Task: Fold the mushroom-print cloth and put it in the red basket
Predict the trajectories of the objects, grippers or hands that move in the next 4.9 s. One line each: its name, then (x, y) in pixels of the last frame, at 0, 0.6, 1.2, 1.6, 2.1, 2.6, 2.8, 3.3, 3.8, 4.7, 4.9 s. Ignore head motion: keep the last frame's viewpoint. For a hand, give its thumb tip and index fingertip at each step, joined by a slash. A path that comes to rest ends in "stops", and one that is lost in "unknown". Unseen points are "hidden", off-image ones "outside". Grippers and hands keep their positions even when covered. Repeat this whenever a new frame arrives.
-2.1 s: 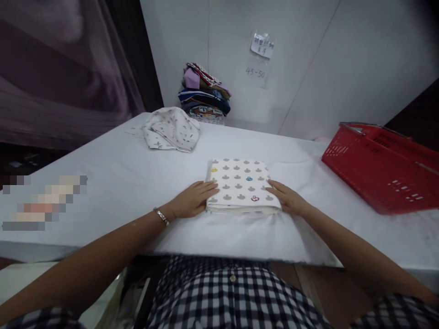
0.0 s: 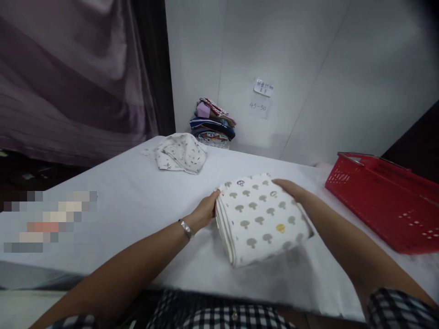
folded white mushroom-print cloth: (262, 219) (254, 218) (246, 219) (245, 219) (245, 217) (246, 221) (245, 215) (248, 213) (245, 208) stops
left hand: (221, 190)/(226, 198) (226, 200)/(222, 199) (211, 191)/(220, 198) (216, 192)/(222, 199) (221, 198)/(222, 198) (222, 195)/(222, 197) (223, 198)/(222, 198) (222, 197)/(222, 197) (221, 194)/(217, 187) (225, 235)/(237, 227) (226, 242)/(240, 228)

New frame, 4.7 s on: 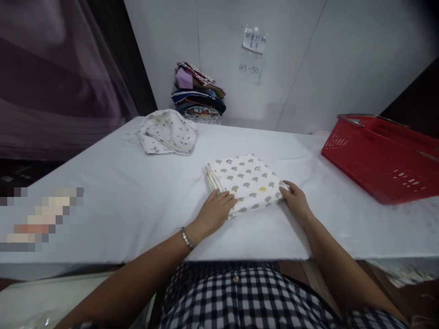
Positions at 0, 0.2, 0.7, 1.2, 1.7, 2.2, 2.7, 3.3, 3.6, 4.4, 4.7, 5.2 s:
left hand: (224, 210)/(236, 201) (226, 216)/(238, 202) (234, 226)/(243, 210) (236, 183)/(228, 170) (207, 174)/(207, 180) (215, 187)/(211, 193) stops
right hand: (281, 187)/(282, 182) (281, 188)/(283, 182) (263, 201)/(261, 186) (251, 178)/(251, 168) (244, 174)/(242, 173) (222, 187)/(224, 190) (218, 188)/(222, 192) (219, 187)/(221, 191) (219, 190)/(222, 192) (219, 189)/(219, 191) (218, 190)/(218, 193) (219, 188)/(220, 190)

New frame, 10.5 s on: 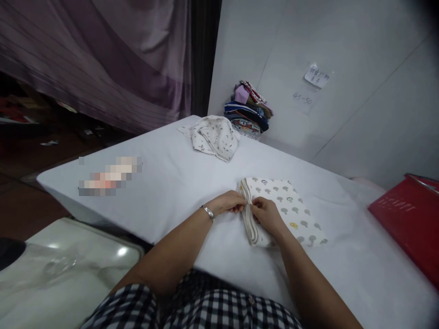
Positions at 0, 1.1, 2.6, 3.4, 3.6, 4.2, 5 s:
folded white mushroom-print cloth: (279, 210) (279, 210) (272, 213) (271, 215) (270, 215) (269, 215) (272, 213)
right hand: (251, 206)/(250, 207) (243, 246)/(243, 222) (246, 183)/(246, 181) (244, 183)/(241, 181) (244, 185)/(239, 183) (243, 184)/(240, 181) (247, 190)/(249, 194)

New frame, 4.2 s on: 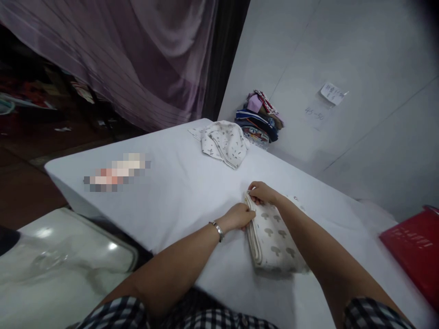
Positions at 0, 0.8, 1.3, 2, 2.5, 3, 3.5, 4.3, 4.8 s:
folded white mushroom-print cloth: (276, 233) (280, 231) (279, 231) (279, 229) (283, 229) (279, 226) (278, 222) (290, 231) (290, 231)
left hand: (253, 215)/(250, 221) (254, 215)/(251, 221) (253, 215)/(250, 221) (253, 215)/(250, 220) (254, 210)/(249, 220) (252, 208)/(248, 217) (255, 210)/(247, 208) (281, 240)/(280, 222) (268, 226)/(269, 217)
right hand: (250, 195)/(248, 192) (254, 202)/(256, 207) (250, 201)/(253, 204) (261, 196)/(257, 193) (256, 207)/(252, 195) (274, 220)/(273, 204) (299, 230)/(299, 215) (328, 239)/(318, 235) (330, 247)/(323, 242)

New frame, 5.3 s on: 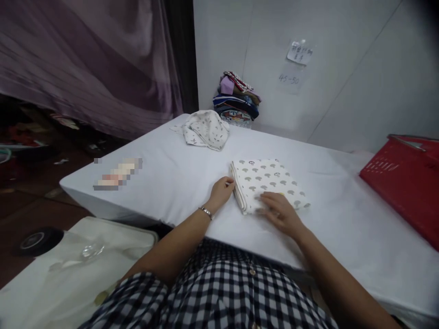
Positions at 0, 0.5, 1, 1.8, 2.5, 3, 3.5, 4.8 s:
left hand: (233, 184)/(234, 182) (233, 186)/(233, 188) (235, 205)/(233, 210) (235, 177)/(235, 180) (234, 176)/(235, 176) (237, 171)/(238, 168) (236, 167)/(238, 171) unknown
right hand: (267, 210)/(263, 197) (255, 206)/(250, 195) (256, 214)/(245, 203) (271, 187)/(267, 170) (255, 205)/(248, 192) (236, 165)/(240, 162) (245, 170)/(242, 168) (234, 168)/(234, 166)

